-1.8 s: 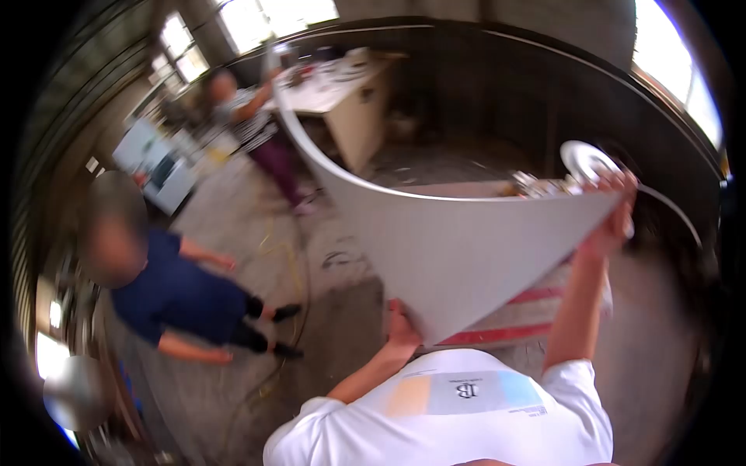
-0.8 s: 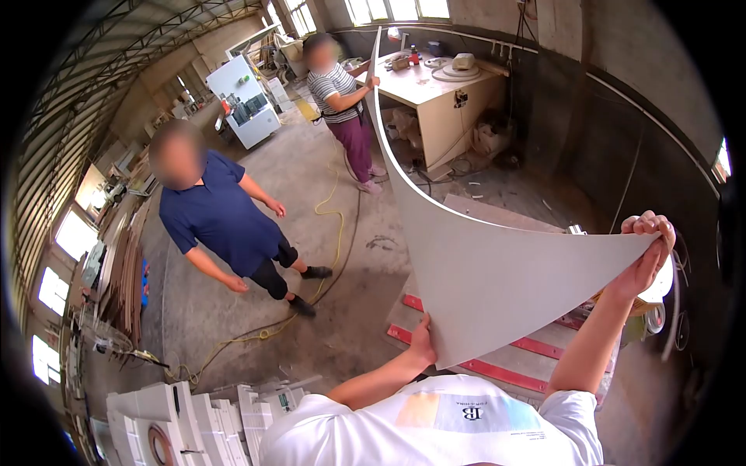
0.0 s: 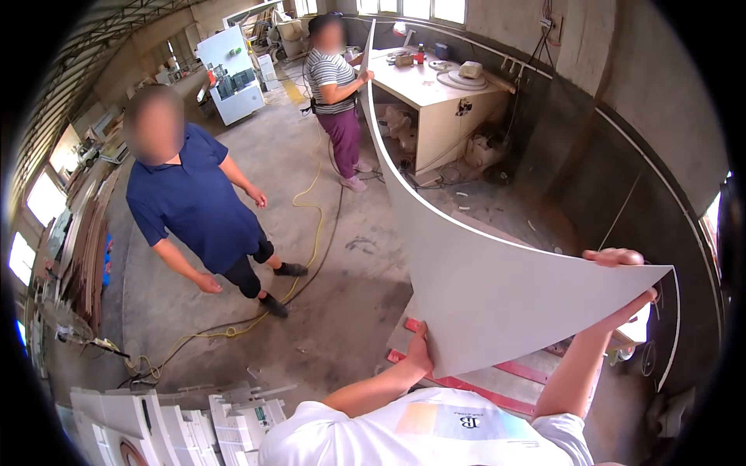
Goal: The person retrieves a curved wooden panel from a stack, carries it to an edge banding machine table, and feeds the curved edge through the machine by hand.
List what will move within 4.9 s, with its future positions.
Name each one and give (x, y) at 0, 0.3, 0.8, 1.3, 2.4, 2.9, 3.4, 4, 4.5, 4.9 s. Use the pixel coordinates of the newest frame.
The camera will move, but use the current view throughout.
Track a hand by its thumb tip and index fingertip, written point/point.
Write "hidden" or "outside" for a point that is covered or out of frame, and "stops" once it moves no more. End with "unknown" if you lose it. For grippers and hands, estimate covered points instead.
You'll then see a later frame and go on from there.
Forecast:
curved white panel with edge banding: (472, 285) (447, 271) (395, 254) (327, 226) (312, 201) (323, 173) (349, 134) (364, 49) (315, 23) (315, 23)
left hand: (425, 322)/(444, 323) (410, 311)/(430, 313) (365, 291)/(384, 293) (341, 290)/(354, 301) (290, 251)/(298, 263) (286, 261)/(293, 266) (292, 233)/(295, 237) (312, 173)/(316, 177) (298, 120)/(296, 119) (285, 114)/(293, 118)
right hand: (647, 300)/(624, 247) (577, 310)/(555, 250) (440, 269)/(445, 269) (354, 243)/(359, 242) (325, 212)/(334, 212) (322, 189)/(333, 192) (362, 122)/(366, 131) (367, 64)/(375, 57) (299, 113)/(292, 123) (294, 124)/(294, 127)

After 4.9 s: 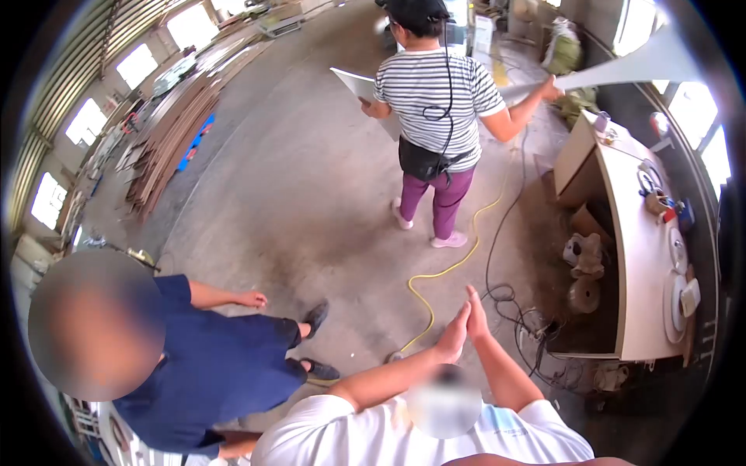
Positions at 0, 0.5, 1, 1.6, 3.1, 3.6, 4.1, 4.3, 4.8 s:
left hand: (462, 306)/(471, 302) (390, 326)/(384, 328) (384, 394)/(380, 398) (378, 374)/(376, 375) (363, 390)/(359, 388) (362, 387)/(359, 384) (329, 384)/(330, 383) (333, 369)/(332, 366) (303, 296)/(302, 294)
right hand: (467, 304)/(465, 291) (478, 295)/(458, 300) (514, 331)/(512, 332) (468, 327)/(468, 324) (481, 326)/(482, 324) (465, 321)/(465, 319) (462, 316)/(456, 316) (446, 300)/(442, 299) (393, 229)/(394, 231)

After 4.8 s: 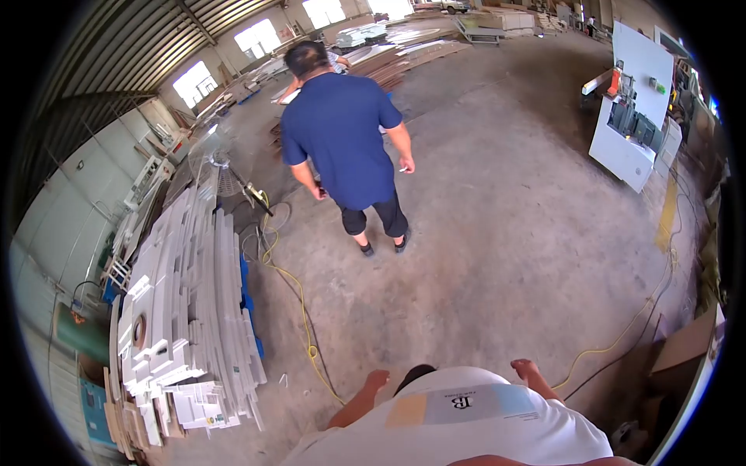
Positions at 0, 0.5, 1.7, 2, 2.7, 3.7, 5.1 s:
left hand: (391, 377)/(392, 374) (416, 301)/(416, 304) (493, 177)/(492, 180) (498, 155)/(497, 160) (506, 113)/(505, 115) (504, 55)/(503, 57) (516, 39)/(516, 41)
right hand: (510, 364)/(509, 363) (540, 318)/(540, 322) (565, 168)/(563, 172) (576, 170)/(578, 171) (554, 99)/(554, 103) (543, 77)/(544, 79) (544, 41)/(544, 42)

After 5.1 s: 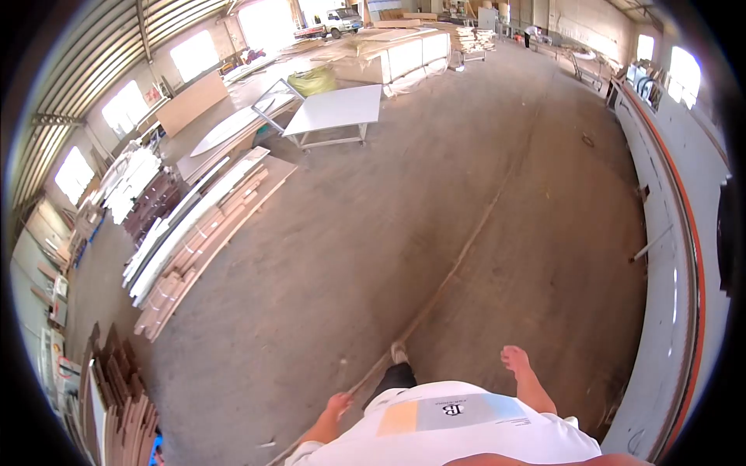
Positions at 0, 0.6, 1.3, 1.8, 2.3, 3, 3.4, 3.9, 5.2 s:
curved white panel with raw edge: (390, 35) (390, 35) (390, 35) (390, 35) (390, 35) (390, 35) (390, 35) (402, 36) (430, 40)
left hand: (353, 393)/(354, 394) (403, 187)/(402, 190) (417, 28)/(415, 24) (426, 14)/(428, 11) (421, 13)/(422, 11) (416, 22)/(415, 21) (397, 34)/(395, 35) (380, 43)/(378, 47) (423, 42)/(425, 45)
right hand: (506, 348)/(502, 351) (494, 234)/(492, 238) (488, 114)/(488, 116) (472, 107)/(473, 109) (456, 52)/(458, 55) (456, 67)/(457, 69) (447, 46)/(447, 47) (443, 44)/(443, 45) (430, 30)/(429, 32)

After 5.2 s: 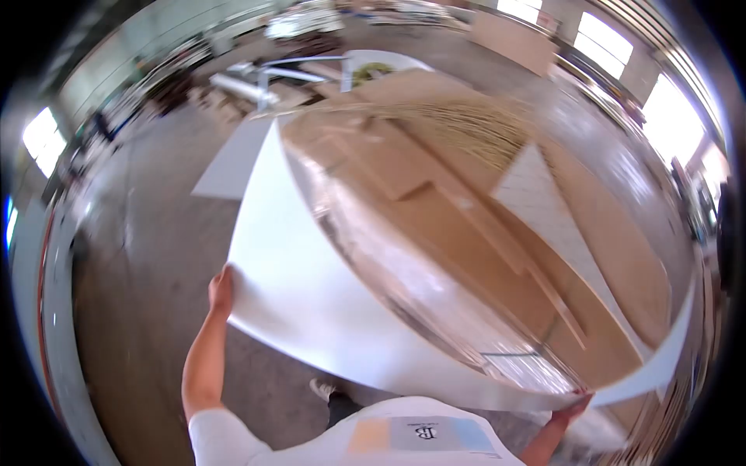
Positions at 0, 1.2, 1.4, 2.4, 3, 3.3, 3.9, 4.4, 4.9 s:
curved white panel with raw edge: (420, 370) (135, 184) (121, 170) (102, 151) (97, 158) (96, 162) (89, 167) (87, 175) (83, 172)
left hand: (225, 264)/(234, 279) (110, 199)/(102, 184) (111, 187)/(108, 179) (98, 183)/(99, 184) (91, 172)/(93, 174) (88, 171)/(90, 172) (83, 170)/(84, 170) (82, 175)/(84, 177) (78, 171)/(80, 171)
right hand: (594, 393)/(586, 388) (150, 117)/(151, 116) (128, 124)/(128, 125) (99, 139)/(99, 141) (94, 161)/(95, 162) (91, 165)/(91, 166) (86, 161)/(88, 164) (89, 156)/(89, 158) (96, 155)/(96, 156)

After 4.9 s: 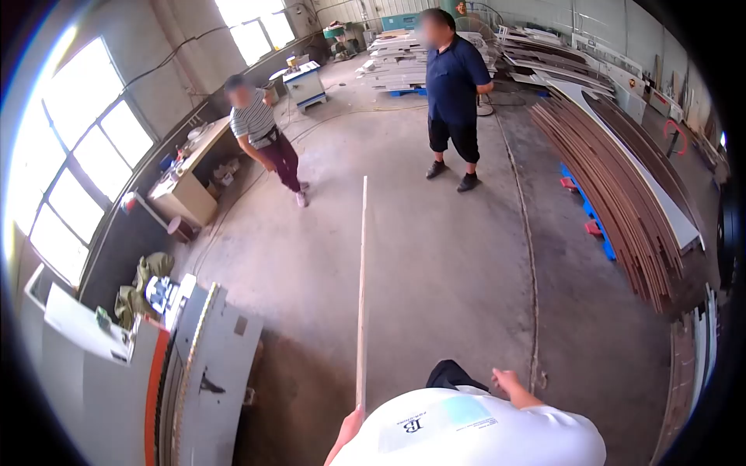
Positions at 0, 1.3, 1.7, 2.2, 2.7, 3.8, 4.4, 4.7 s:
curved white panel with raw edge: (361, 338) (332, 116) (336, 94) (329, 75) (329, 68) (319, 59) (309, 60) (306, 59)
left hand: (357, 407)/(367, 415) (329, 124)/(330, 130) (331, 101)/(333, 105) (322, 82)/(326, 85) (318, 89)/(316, 92) (315, 68)/(311, 68) (304, 64)/(302, 63) (304, 62)/(302, 60)
right hand: (492, 371)/(491, 381) (325, 117)/(328, 123) (327, 97)/(331, 100) (324, 76)/(325, 77) (325, 59)/(324, 59) (317, 54)/(318, 56) (309, 59)/(310, 61) (306, 59)/(307, 61)

